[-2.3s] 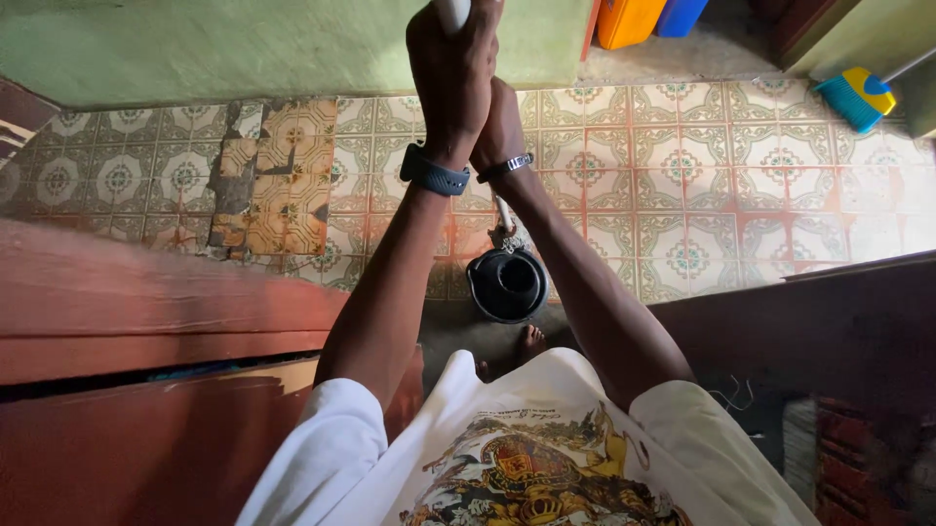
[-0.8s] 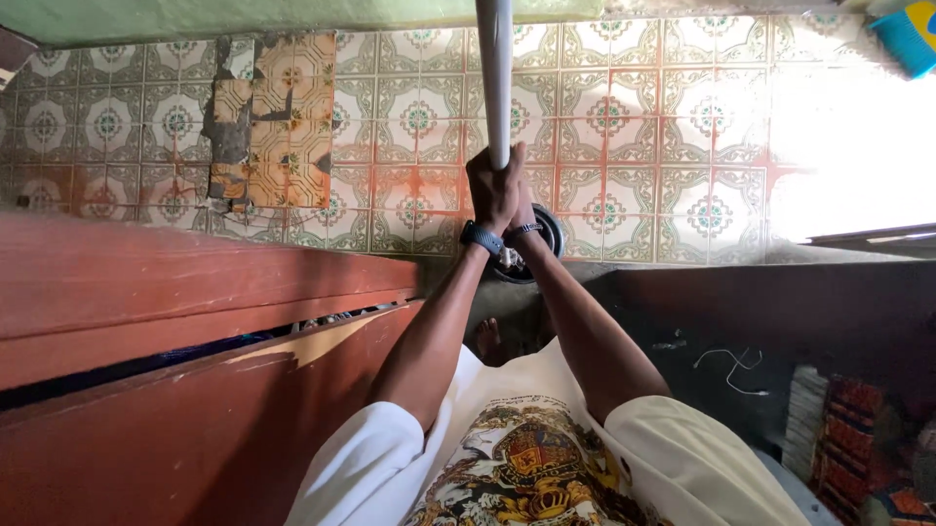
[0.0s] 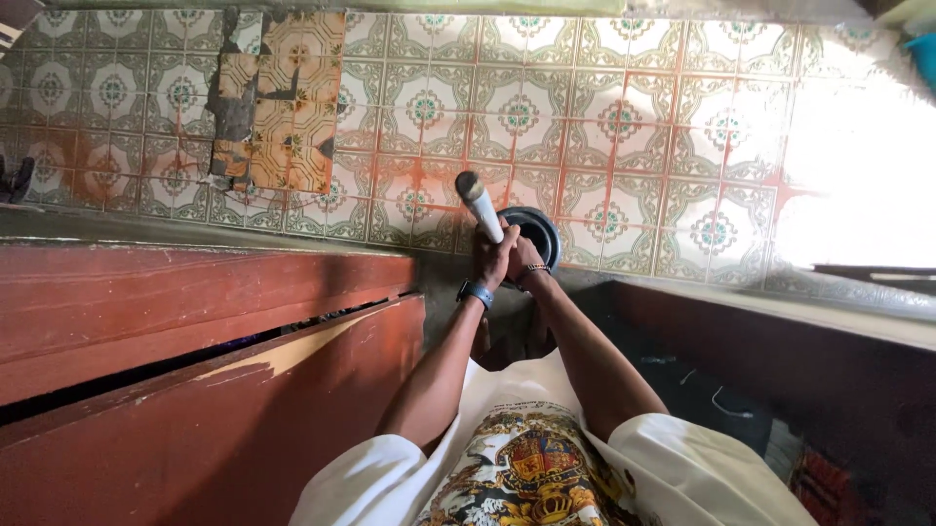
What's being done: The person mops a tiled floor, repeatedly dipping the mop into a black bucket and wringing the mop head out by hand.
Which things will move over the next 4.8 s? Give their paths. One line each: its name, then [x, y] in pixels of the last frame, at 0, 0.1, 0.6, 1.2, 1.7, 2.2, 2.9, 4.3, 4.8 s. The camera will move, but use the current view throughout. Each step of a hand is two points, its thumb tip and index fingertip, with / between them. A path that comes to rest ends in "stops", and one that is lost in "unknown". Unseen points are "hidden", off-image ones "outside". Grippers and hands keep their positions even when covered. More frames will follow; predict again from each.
white-handled string mop: [493, 229] [497, 223] [517, 202] [505, 238] [514, 227] [522, 211] [494, 140] [472, 134] [477, 120]
left hand: [516, 226]/[505, 241] [521, 219]/[513, 233] [550, 193]/[538, 217] [522, 234]/[516, 239] [529, 230]/[522, 232] [529, 191]/[516, 195] [528, 113]/[520, 140] [493, 133]/[476, 146] [508, 130]/[495, 143]
right hand: [494, 253]/[498, 239] [496, 245]/[500, 233] [518, 205]/[510, 209] [487, 254]/[494, 238] [483, 230]/[490, 223] [515, 197]/[522, 195] [496, 177]/[500, 163] [478, 178]/[482, 167] [481, 159]/[479, 153]

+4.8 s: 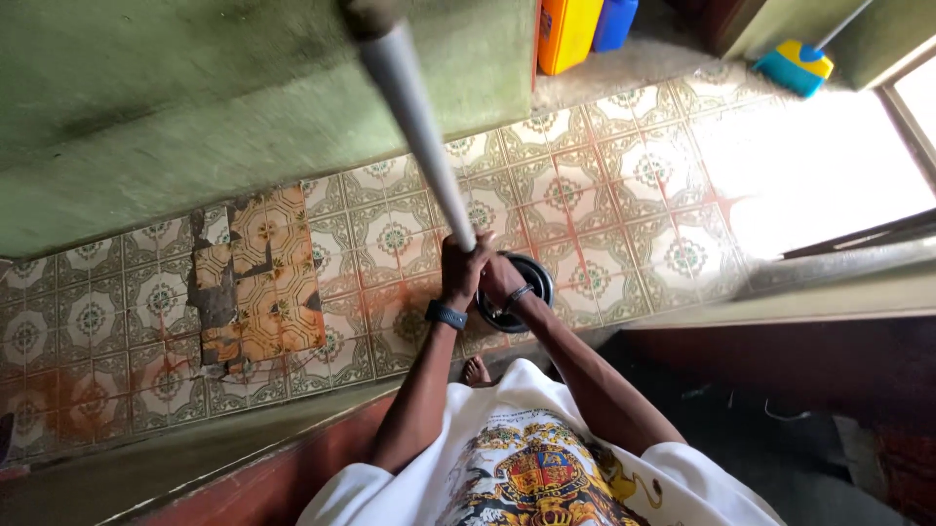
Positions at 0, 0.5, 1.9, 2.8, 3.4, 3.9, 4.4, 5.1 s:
white-handled string mop: [464, 237] [434, 231] [437, 222] [480, 230] [475, 238] [486, 249] [478, 267] [481, 255]
left hand: [497, 238]/[490, 251] [466, 214]/[460, 233] [468, 214]/[454, 234] [510, 219]/[499, 237] [503, 221]/[497, 239] [515, 231]/[507, 247] [507, 243]/[501, 260] [511, 239]/[497, 257]
right hand: [474, 266]/[470, 261] [464, 281]/[465, 262] [456, 257]/[467, 256] [480, 252]/[485, 246] [484, 260]/[490, 260] [493, 254]/[495, 254] [490, 266]/[489, 267] [486, 266]/[491, 266]

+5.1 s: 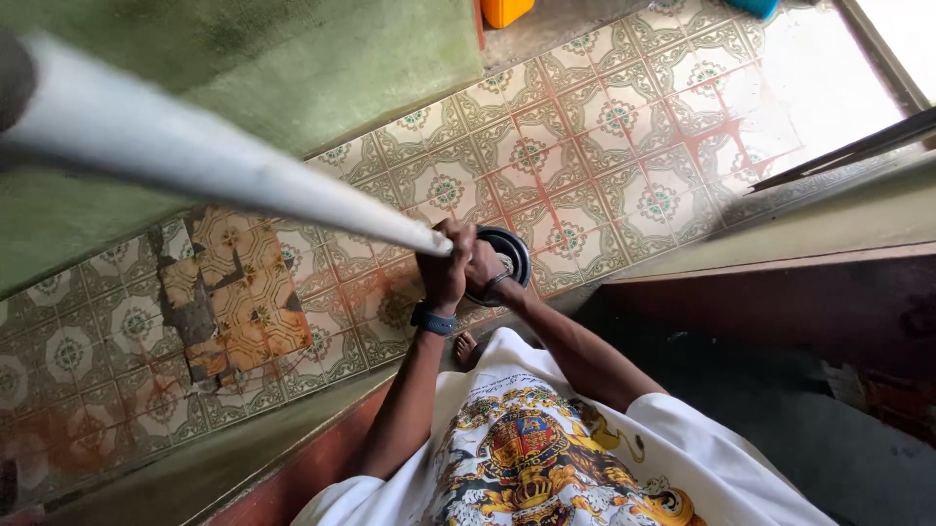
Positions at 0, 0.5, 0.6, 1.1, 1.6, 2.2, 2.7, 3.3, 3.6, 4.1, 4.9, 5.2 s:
white-handled string mop: [440, 244] [454, 238] [463, 237] [445, 245] [444, 252] [438, 242] [450, 252] [436, 262] [438, 260] [440, 253] [450, 258] [442, 273]
left hand: [463, 228]/[452, 248] [471, 218]/[475, 237] [477, 222]/[482, 235] [471, 229]/[467, 246] [462, 232]/[456, 252] [463, 224]/[454, 246] [473, 236]/[457, 254] [456, 242]/[446, 262] [459, 243]/[449, 260] [460, 236]/[456, 261] [472, 242]/[458, 262] [463, 254]/[453, 272]
right hand: [451, 251]/[457, 250] [459, 247]/[463, 240] [459, 246]/[466, 233] [449, 257]/[453, 251] [450, 266]/[455, 259] [444, 258]/[442, 236] [455, 268]/[454, 254] [449, 275]/[448, 266] [453, 275]/[451, 265] [450, 266]/[454, 257] [460, 270]/[464, 263] [457, 281]/[462, 275]

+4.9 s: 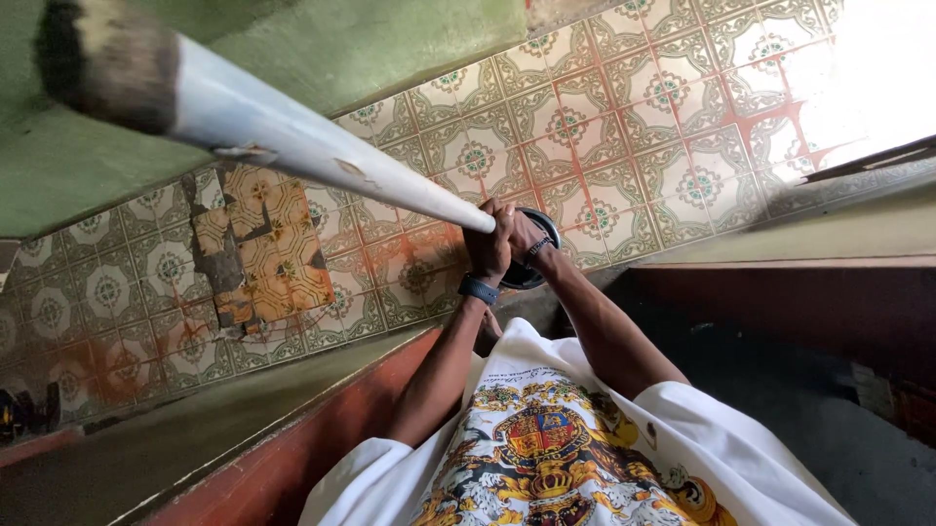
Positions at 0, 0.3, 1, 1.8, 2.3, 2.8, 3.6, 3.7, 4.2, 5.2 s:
white-handled string mop: [484, 222] [474, 238] [464, 254] [467, 244] [467, 250] [469, 255] stops
left hand: [511, 207]/[494, 227] [500, 218]/[487, 236] [487, 223]/[480, 242] [488, 215]/[482, 233] [488, 221]/[483, 240] [489, 227]/[483, 243] stops
right hand: [491, 236]/[495, 229] [487, 247]/[492, 241] [486, 257]/[489, 251] [487, 253]/[493, 250] [485, 256]/[492, 252] stops

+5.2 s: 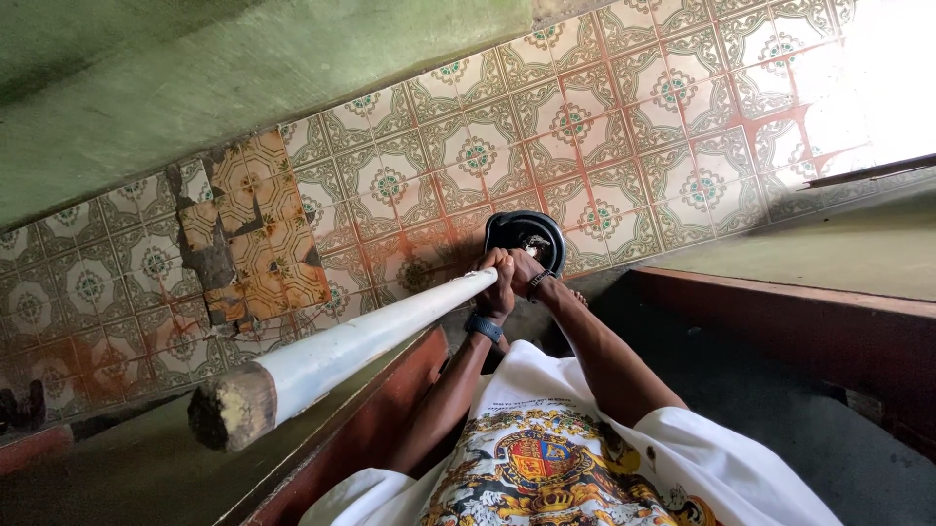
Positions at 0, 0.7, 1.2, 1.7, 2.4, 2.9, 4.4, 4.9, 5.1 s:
white-handled string mop: [484, 278] [485, 285] [491, 253] [499, 231] [500, 252] [490, 263] [456, 286] [469, 285] [478, 306]
left hand: [509, 255]/[500, 272] [510, 266]/[501, 281] [520, 247]/[508, 263] [546, 241]/[526, 258] [539, 241]/[529, 257] [528, 243]/[519, 259] [490, 280]/[480, 301] [517, 285]/[501, 301] [520, 283]/[515, 295]
right hand: [501, 274]/[507, 272] [502, 278]/[505, 275] [500, 258]/[505, 254] [502, 238]/[502, 223] [513, 243]/[513, 249] [508, 250]/[511, 251] [484, 278]/[491, 272] [496, 277]/[500, 272] [507, 277]/[506, 262]

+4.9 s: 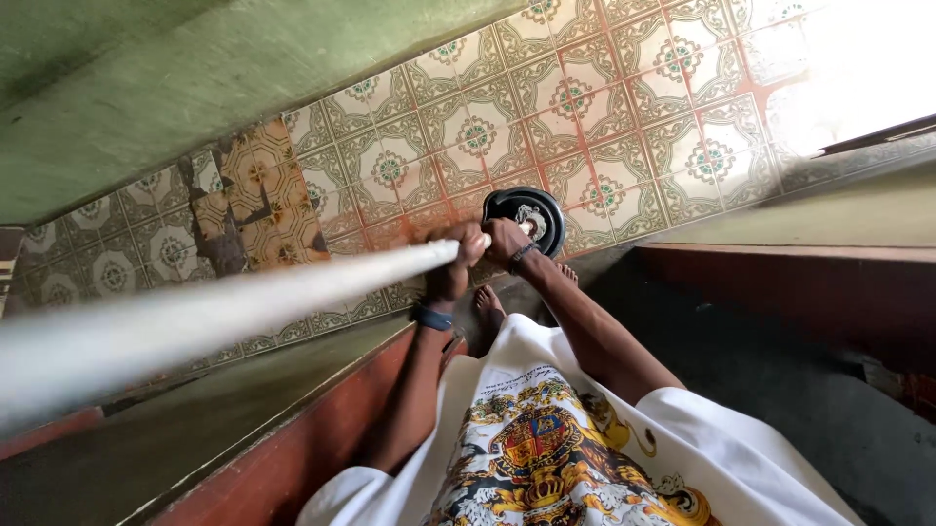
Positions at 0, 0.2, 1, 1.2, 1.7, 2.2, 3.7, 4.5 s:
white-handled string mop: [446, 251] [456, 272] [483, 246] [480, 242] [476, 238] [477, 244] [461, 242] [493, 247]
left hand: [483, 243]/[469, 261] [489, 243]/[486, 256] [519, 203]/[504, 222] [514, 196]/[500, 215] [507, 194]/[495, 211] [507, 207]/[495, 221] [496, 229]/[487, 240] [525, 214]/[520, 225]
right hand: [479, 247]/[484, 241] [489, 245]/[488, 230] [504, 239]/[498, 219] [500, 235]/[496, 218] [497, 234]/[494, 222] [496, 240]/[494, 223] [486, 232]/[493, 225] [502, 234]/[506, 221]

